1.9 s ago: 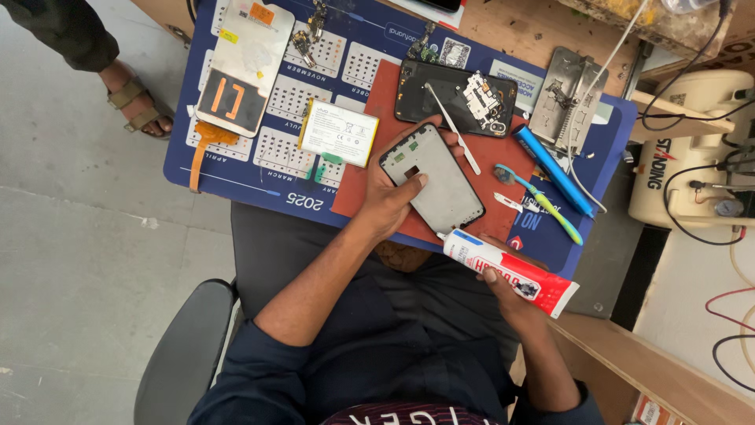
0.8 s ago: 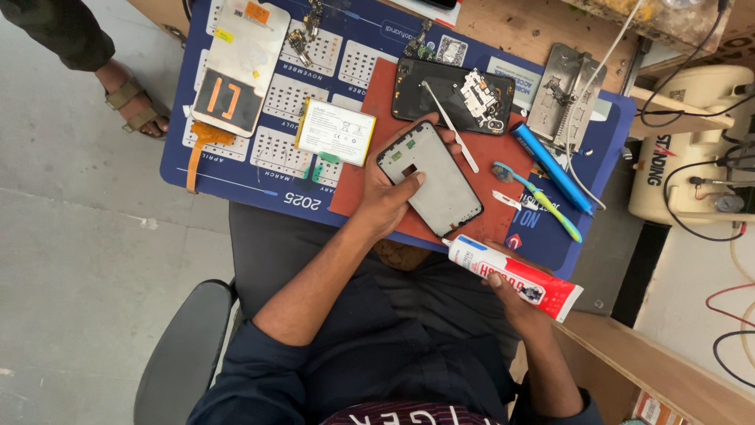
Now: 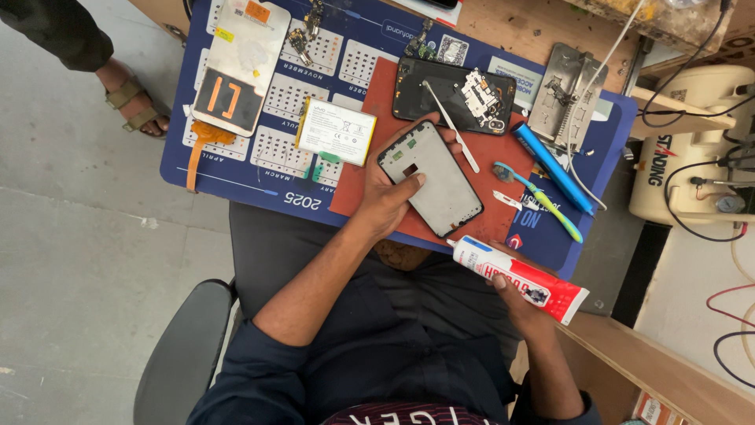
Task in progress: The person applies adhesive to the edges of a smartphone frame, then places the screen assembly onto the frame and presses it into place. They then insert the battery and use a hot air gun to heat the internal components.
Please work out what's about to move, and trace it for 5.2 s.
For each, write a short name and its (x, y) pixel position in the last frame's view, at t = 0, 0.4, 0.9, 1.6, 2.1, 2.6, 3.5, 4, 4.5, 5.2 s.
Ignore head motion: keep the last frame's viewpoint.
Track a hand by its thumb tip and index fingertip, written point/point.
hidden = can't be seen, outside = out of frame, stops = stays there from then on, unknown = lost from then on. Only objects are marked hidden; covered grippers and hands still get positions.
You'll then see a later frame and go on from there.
smartphone frame with grey plate: (431, 179) (429, 179) (430, 178) (430, 178) (430, 178) (430, 179) (430, 180) (430, 180) (430, 180) (277, 170)
red and white glue tube: (520, 279) (521, 278) (523, 277) (524, 276) (525, 277) (527, 276) (527, 277) (536, 273) (526, 277) (484, 181)
left hand: (430, 175)/(435, 117) (431, 175)/(434, 116) (430, 176)/(434, 116) (430, 176)/(434, 117) (428, 177)/(434, 118) (431, 176)/(435, 116) (430, 176)/(435, 118) (431, 175)/(435, 117) (430, 177)/(435, 118) (253, 176)/(214, 113)
right hand: (494, 273)/(496, 245) (495, 274)/(497, 246) (498, 273)/(497, 245) (497, 273)/(501, 243) (498, 272)/(503, 243) (501, 270)/(505, 242) (501, 269)/(506, 242) (510, 266)/(512, 240) (501, 274)/(505, 245) (477, 221)/(504, 162)

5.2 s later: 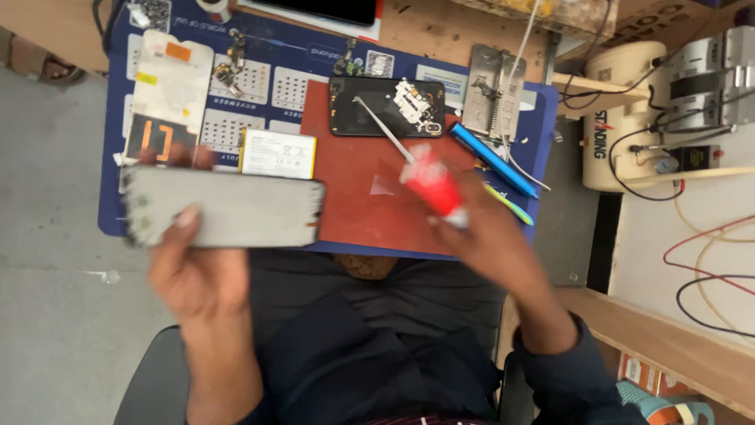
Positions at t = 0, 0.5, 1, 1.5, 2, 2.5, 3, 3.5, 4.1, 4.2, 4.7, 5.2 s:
smartphone frame with grey plate: (224, 208) (194, 230) (284, 246) (356, 266) (358, 266) (362, 268) (362, 269) (366, 279) (361, 268) (358, 268) (388, 249) (431, 265)
red and white glue tube: (436, 187) (338, 213) (353, 212) (354, 212) (357, 213) (358, 212) (359, 212) (380, 212) (550, 102) (544, 113) stops
small white glue cap: hidden hidden (487, 199) (431, 224) (430, 226) (416, 223) (417, 221) (441, 219) (548, 159) (540, 170) stops
left hand: (199, 218)/(151, 162) (173, 236)/(122, 190) (262, 244)/(238, 194) (343, 256)/(339, 214) (348, 256)/(346, 212) (355, 259)/(351, 214) (355, 260)/(351, 213) (356, 266)/(349, 216) (342, 259)/(332, 221) (339, 258)/(329, 221) (302, 292)/(350, 220) (360, 245)/(449, 239)
right hand: (435, 226)/(451, 167) (359, 234)/(349, 190) (490, 210)/(496, 197) (433, 230)/(438, 219) (431, 232)/(436, 222) (420, 226)/(420, 218) (417, 226)/(419, 216) (442, 220)/(445, 214) (542, 166)/(553, 159) (546, 171)/(565, 154) (412, 263)/(423, 204) (438, 247)/(439, 189)

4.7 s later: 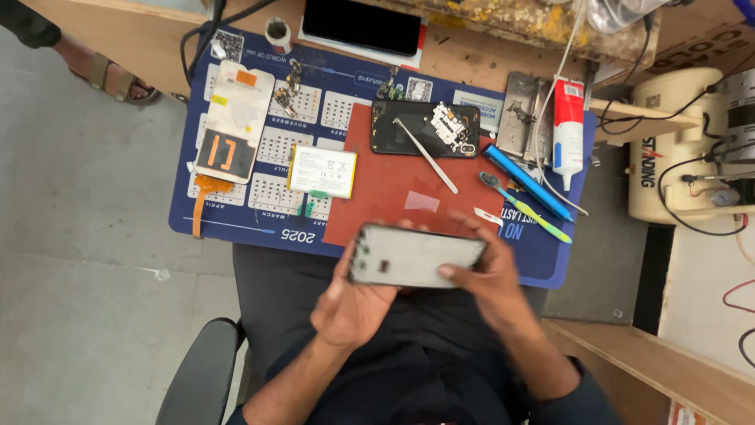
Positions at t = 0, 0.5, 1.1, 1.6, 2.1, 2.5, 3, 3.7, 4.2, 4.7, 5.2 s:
smartphone frame with grey plate: (416, 256) (458, 274) (390, 218) (385, 219) (382, 210) (390, 210) stops
screen assembly with orange flex cable: hidden hidden hidden hidden outside (646, 180) (670, 197) (576, 200) (559, 224) (488, 205) (442, 201)
left hand: (337, 286)/(383, 226) (391, 249)/(476, 250) (351, 205)/(409, 185) (347, 206)/(395, 178) (343, 202)/(393, 177) (351, 208)/(395, 174) (354, 214)/(380, 166) (366, 221)/(361, 176) (375, 226)/(356, 188) (382, 233)/(354, 200) (379, 233)/(349, 195)
right hand: (439, 273)/(451, 217) (465, 258)/(468, 202) outside unknown

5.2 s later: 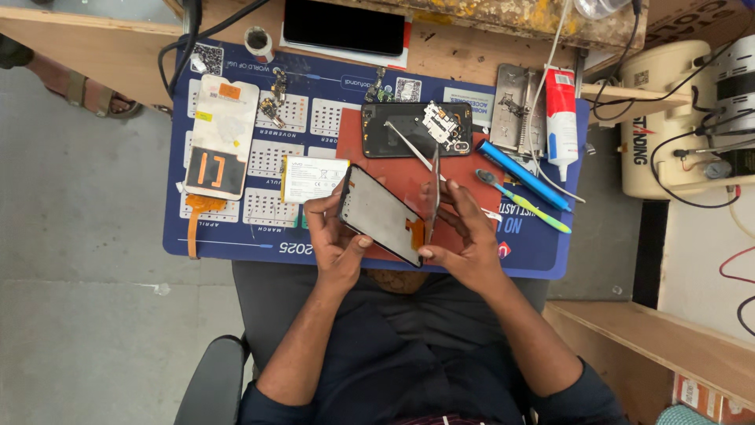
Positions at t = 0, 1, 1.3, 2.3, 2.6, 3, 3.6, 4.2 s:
smartphone frame with grey plate: (381, 215) (380, 218) (378, 219) (380, 220) (381, 221) (382, 221) (390, 223) (422, 237)
screen assembly with orange flex cable: (433, 198) (388, 215) (386, 216) (383, 219) (382, 219) (383, 220) (390, 223) (422, 240)
left hand: (372, 236)/(339, 199) (370, 249)/(348, 173) (370, 252)/(348, 173) (372, 253)/(351, 172) (371, 253)/(352, 172) (372, 253)/(353, 173) (383, 245)/(358, 176) (382, 232)/(382, 207)
right hand: (417, 253)/(450, 179) (396, 268)/(395, 215) (394, 272)/(392, 218) (392, 277)/(386, 223) (392, 278)/(386, 224) (391, 279)/(384, 226) (400, 262)/(394, 220) (443, 234)/(445, 219)

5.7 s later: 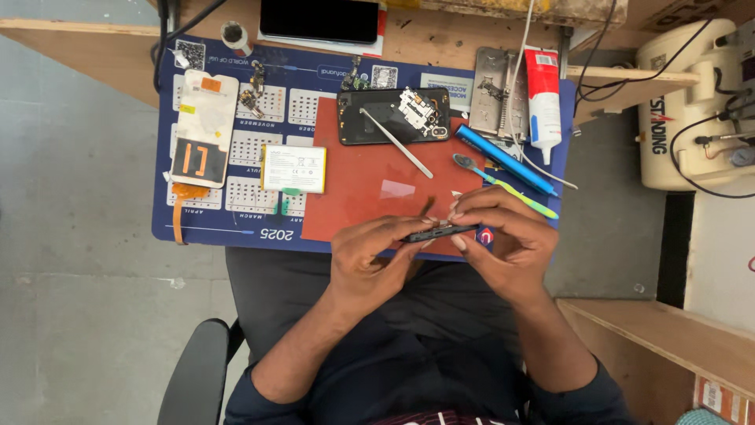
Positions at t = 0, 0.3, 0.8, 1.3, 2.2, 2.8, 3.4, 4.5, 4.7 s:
smartphone frame with grey plate: (439, 233) (440, 235) (444, 247) (443, 247) (411, 220) (417, 230) (417, 237) (426, 235) (426, 236)
screen assembly with orange flex cable: (439, 236) (440, 239) (444, 250) (443, 250) (411, 220) (417, 230) (417, 240) (427, 241) (426, 242)
left hand: (422, 239)/(427, 221) (420, 242)/(428, 224) (437, 250)/(443, 234) (430, 248)/(441, 234) (386, 204)/(378, 188) (391, 209)/(389, 193) (397, 218)/(398, 208) (408, 234)/(403, 215) (410, 235)/(404, 221)
right hand: (453, 236)/(457, 215) (450, 238)/(456, 223) (443, 252)/(453, 234) (439, 253)/(454, 235) (440, 230)/(440, 199) (443, 231)/(444, 209) (440, 240)/(442, 219) stops

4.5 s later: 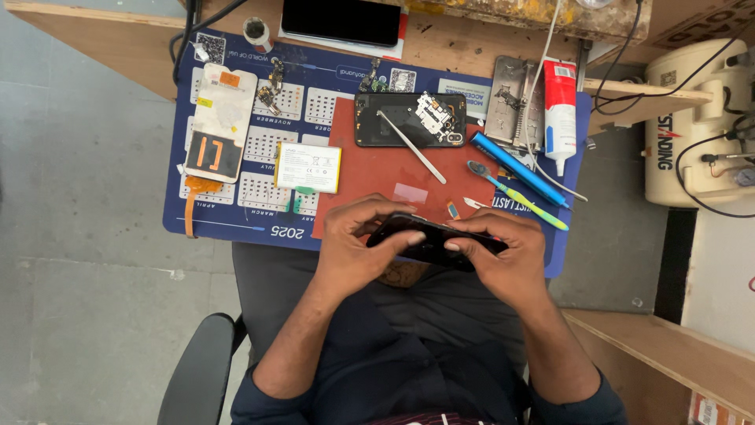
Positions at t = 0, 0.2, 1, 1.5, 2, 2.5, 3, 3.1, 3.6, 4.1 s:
smartphone frame with grey plate: (434, 237) (434, 238) (428, 233) (426, 250) (412, 239) (331, 230) (352, 237) (358, 228) (370, 208) (389, 216)
screen assembly with orange flex cable: (434, 243) (434, 244) (428, 236) (425, 259) (412, 246) (333, 238) (353, 244) (359, 234) (371, 214) (389, 220)
small translucent plastic piece: (410, 192) (410, 192) (410, 192) (410, 192) (410, 192) (410, 192) (410, 192) (391, 196) hidden hidden
left hand: (416, 236)/(412, 216) (418, 237)/(412, 222) (396, 218)/(388, 207) (390, 257)/(382, 237) (370, 240)/(372, 224) (262, 232)/(241, 244) (288, 241)/(271, 244) (302, 232)/(281, 229) (325, 217)/(305, 202) (346, 221)/(330, 201)
right hand: (449, 240)/(450, 222) (447, 241)/(448, 223) (451, 242)/(455, 217) (470, 267)/(475, 245) (464, 245)/(471, 232) (376, 302)/(367, 252) (401, 214)/(401, 183) (407, 208)/(403, 190) (512, 165)/(511, 139) (460, 213)/(461, 195)

